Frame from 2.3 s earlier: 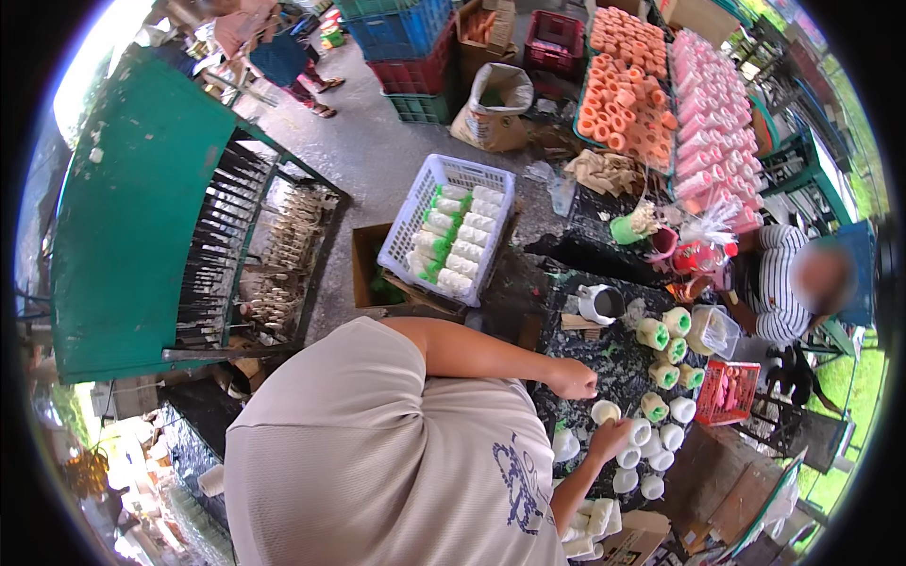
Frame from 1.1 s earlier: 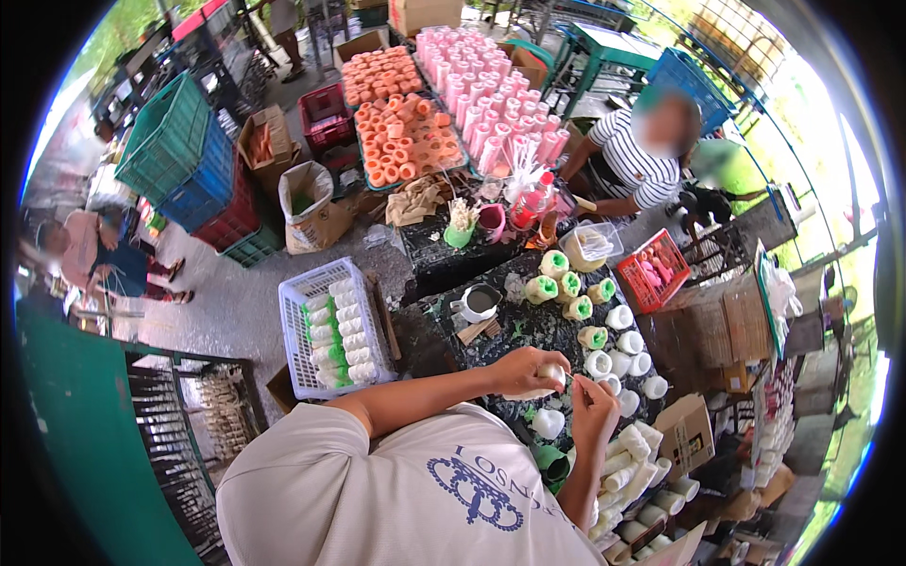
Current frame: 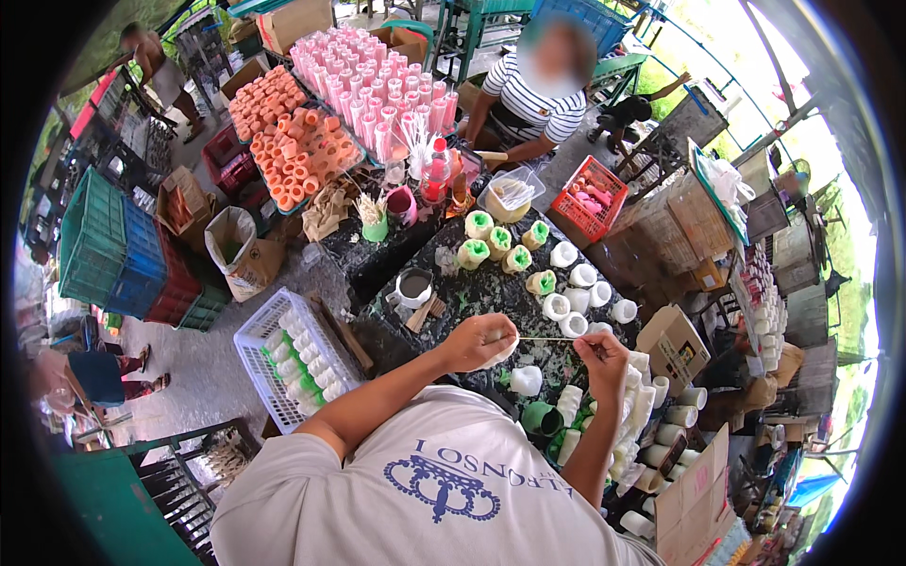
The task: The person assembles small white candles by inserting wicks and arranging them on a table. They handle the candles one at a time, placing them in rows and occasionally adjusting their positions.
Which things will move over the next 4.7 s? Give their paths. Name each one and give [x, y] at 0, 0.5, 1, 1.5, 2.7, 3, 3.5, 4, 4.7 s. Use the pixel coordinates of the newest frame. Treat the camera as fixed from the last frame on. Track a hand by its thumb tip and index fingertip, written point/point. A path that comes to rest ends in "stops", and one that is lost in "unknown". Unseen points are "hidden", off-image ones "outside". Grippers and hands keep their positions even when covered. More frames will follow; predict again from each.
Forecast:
tall cream candle mold: [495, 348] [496, 352] [458, 355] [466, 338] [525, 341] [512, 345] [530, 356] [509, 338] [542, 400]
thin candle wick: [545, 338] [518, 328] [491, 318] hidden hidden [560, 348] hidden hidden hidden
left hand: [511, 341]/[512, 336] [520, 344]/[523, 337] [477, 340]/[475, 333] [492, 338]/[479, 311] [546, 342]/[553, 326] [541, 346]/[544, 320] [539, 375]/[552, 345] [515, 343]/[526, 319] [569, 394]/[562, 398]
right hand: [576, 342]/[579, 341] [600, 300]/[591, 297] [533, 282]/[525, 277] [524, 309]/[521, 318] [573, 344]/[574, 338] [567, 352]/[568, 354] [571, 378]/[573, 375] [549, 349]/[555, 349] [572, 430]/[574, 434]

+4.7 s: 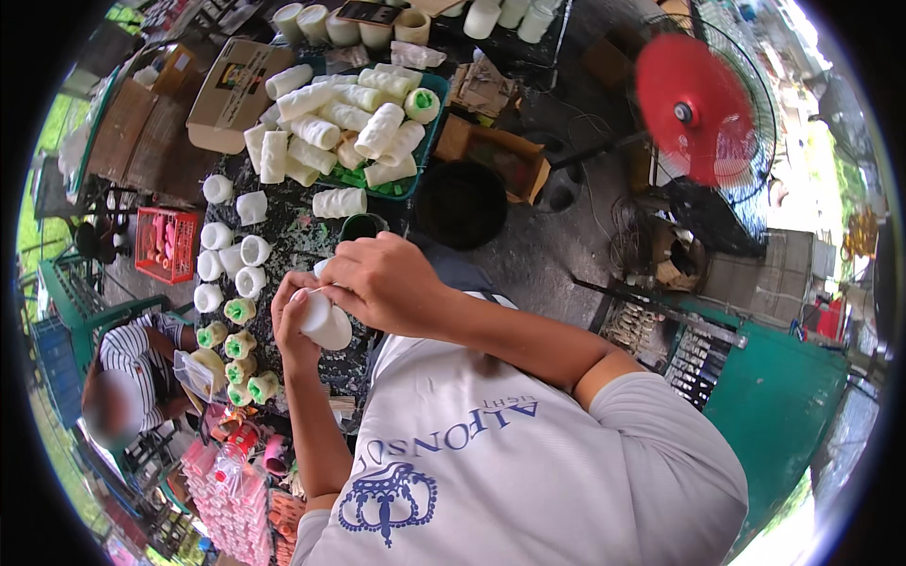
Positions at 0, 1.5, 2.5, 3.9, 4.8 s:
tall cream candle mold: [324, 321] [580, 336] [569, 350] [616, 299] [613, 299]
thin candle wick: hidden [586, 290] [567, 305] [638, 308] [635, 308]
spool of white string: [735, 177] [735, 177] [728, 198] [572, 542] outside
left hand: [299, 294]/[312, 287] [571, 313]/[566, 306] [563, 323]/[551, 319] [644, 276]/[637, 281] [640, 278]/[634, 282]
right hand: [329, 293]/[333, 285] [674, 240]/[678, 239] [718, 204]/[735, 203] [572, 552]/[556, 565] outside

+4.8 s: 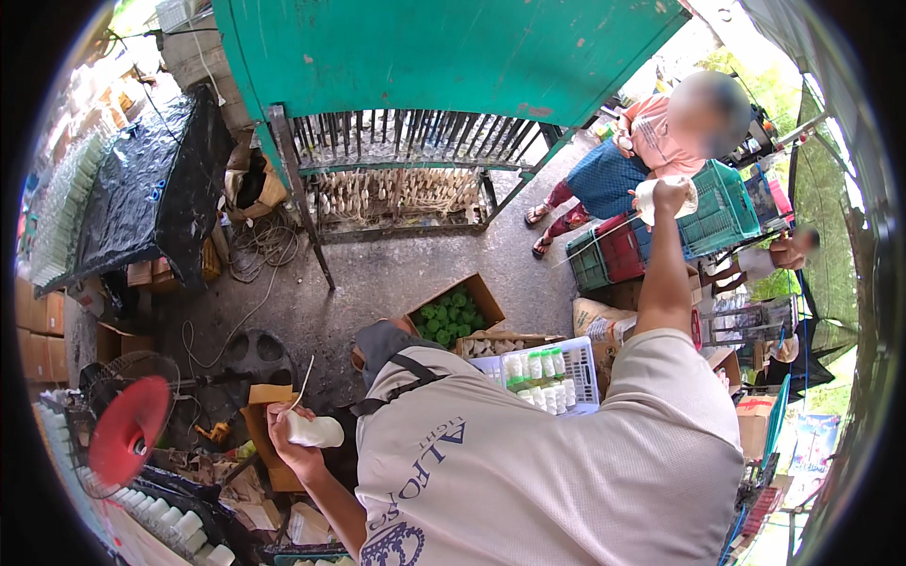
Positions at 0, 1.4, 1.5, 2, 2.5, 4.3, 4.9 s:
tall cream candle mold: [314, 432] outside outside outside outside outside outside
thin candle wick: [304, 383] outside outside outside outside outside outside
left hand: [277, 418]/[284, 408] [420, 565]/outside [425, 565]/outside outside outside outside outside
right hand: [666, 178]/[682, 177] outside outside outside outside outside outside

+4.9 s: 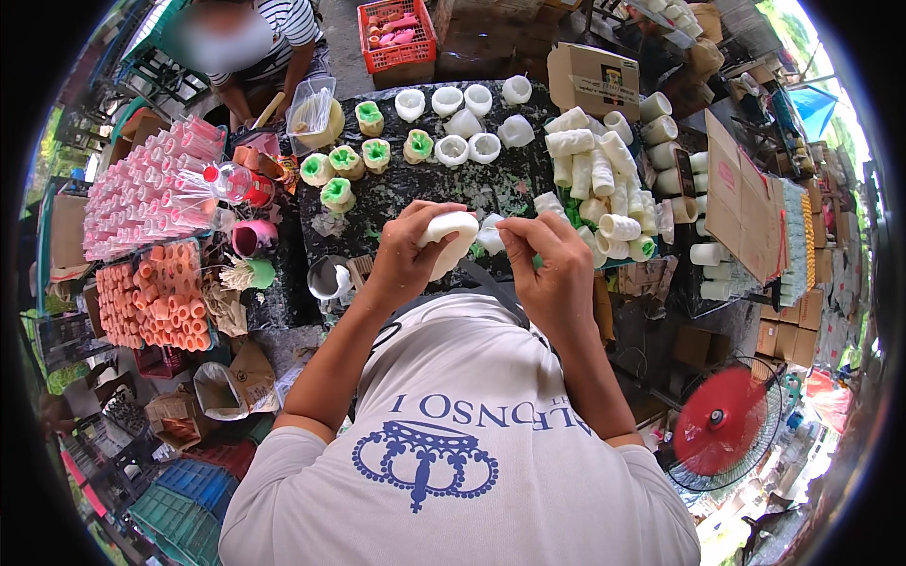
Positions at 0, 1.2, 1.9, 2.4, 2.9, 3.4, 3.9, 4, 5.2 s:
tall cream candle mold: [449, 241] [463, 241] [466, 242] [470, 245] [478, 249] [462, 242] [438, 225] [444, 225] [494, 232]
thin candle wick: [488, 228] [485, 237] [489, 241] [493, 219] [496, 199] [499, 180] [421, 189] [419, 186] [453, 169]
left hand: [454, 235]/[462, 209] [465, 261]/[484, 207] [473, 271]/[480, 197] [467, 270]/[487, 203] [483, 269]/[501, 206] [452, 204]/[448, 196] [414, 201]/[443, 194] [420, 198]/[453, 195] [438, 198]/[473, 193]
right hand: [505, 235]/[512, 235] [489, 248]/[499, 247] [497, 249]/[501, 245] [494, 247]/[498, 244] [497, 248]/[500, 246] [551, 225]/[554, 208] [482, 253]/[485, 239] [473, 249]/[472, 229] [500, 255]/[513, 233]

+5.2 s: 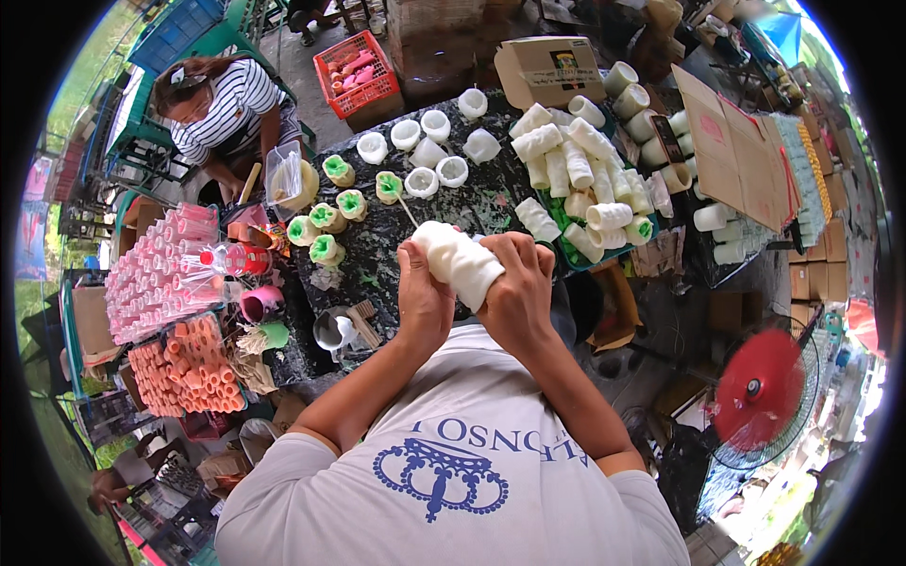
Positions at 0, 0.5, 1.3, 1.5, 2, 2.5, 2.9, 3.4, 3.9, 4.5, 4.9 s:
tall cream candle mold: [459, 263] [441, 251] [434, 250] [437, 264] [467, 259] [493, 240] [505, 179] [493, 166] stops
thin candle wick: [408, 211] [380, 214] hidden hidden hidden hidden hidden hidden hidden hidden hidden
left hand: [398, 243]/[436, 227] [399, 240]/[391, 220] [386, 227]/[415, 222] [413, 238]/[442, 238] [452, 238]/[467, 243] [469, 235]/[473, 248] [461, 259]/[458, 261] [424, 233]/[433, 229] [371, 231]/[417, 226] [377, 314]/[368, 297] [382, 320]/[374, 299]
right hand: [469, 283]/[475, 260] [473, 288]/[464, 261] [474, 265]/[475, 268] [465, 278]/[467, 274] [471, 275]/[495, 236] [493, 245]/[508, 217] [499, 186]/[510, 160] [468, 188]/[477, 166] [415, 279]/[406, 242] [492, 326]/[497, 310] [490, 332]/[496, 316]

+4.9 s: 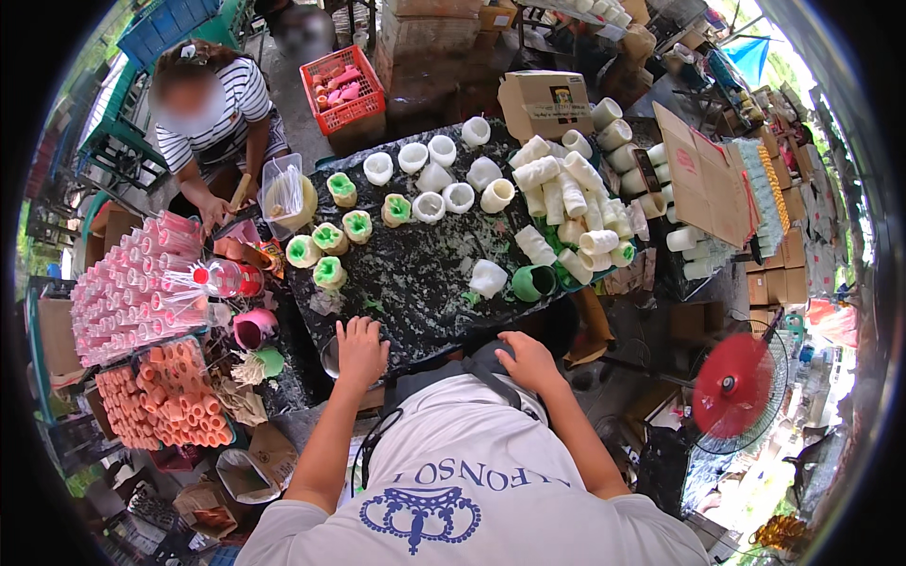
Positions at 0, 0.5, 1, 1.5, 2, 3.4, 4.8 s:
small white candle mold: [378, 168] [378, 168] [378, 168] [378, 168] [376, 164] [387, 310] [396, 318]
small white candle mold: [413, 157] [413, 157] [413, 157] [413, 157] [413, 157] [412, 289] [404, 290]
small white candle mold: [442, 150] [442, 150] [442, 150] [460, 140] [444, 256] stops
small white candle mold: [476, 132] [476, 132] [474, 130] [466, 130] [468, 244] stops
small white candle mold: [484, 173] [484, 173] [484, 173] [484, 173] [484, 173] [502, 244] [491, 246]
left hand: [385, 345]/[376, 324] [409, 335]/[402, 314] [413, 359]/[401, 347] [423, 357]/[414, 351] [409, 178]/[397, 158] [423, 309]/[409, 298] [425, 191]/[420, 178]
right hand: [497, 352]/[501, 338] [509, 305]/[510, 295] [446, 173]/[448, 135] [462, 141]/[473, 136] [449, 273]/[455, 263] [495, 255]/[501, 245] [484, 209]/[491, 185]

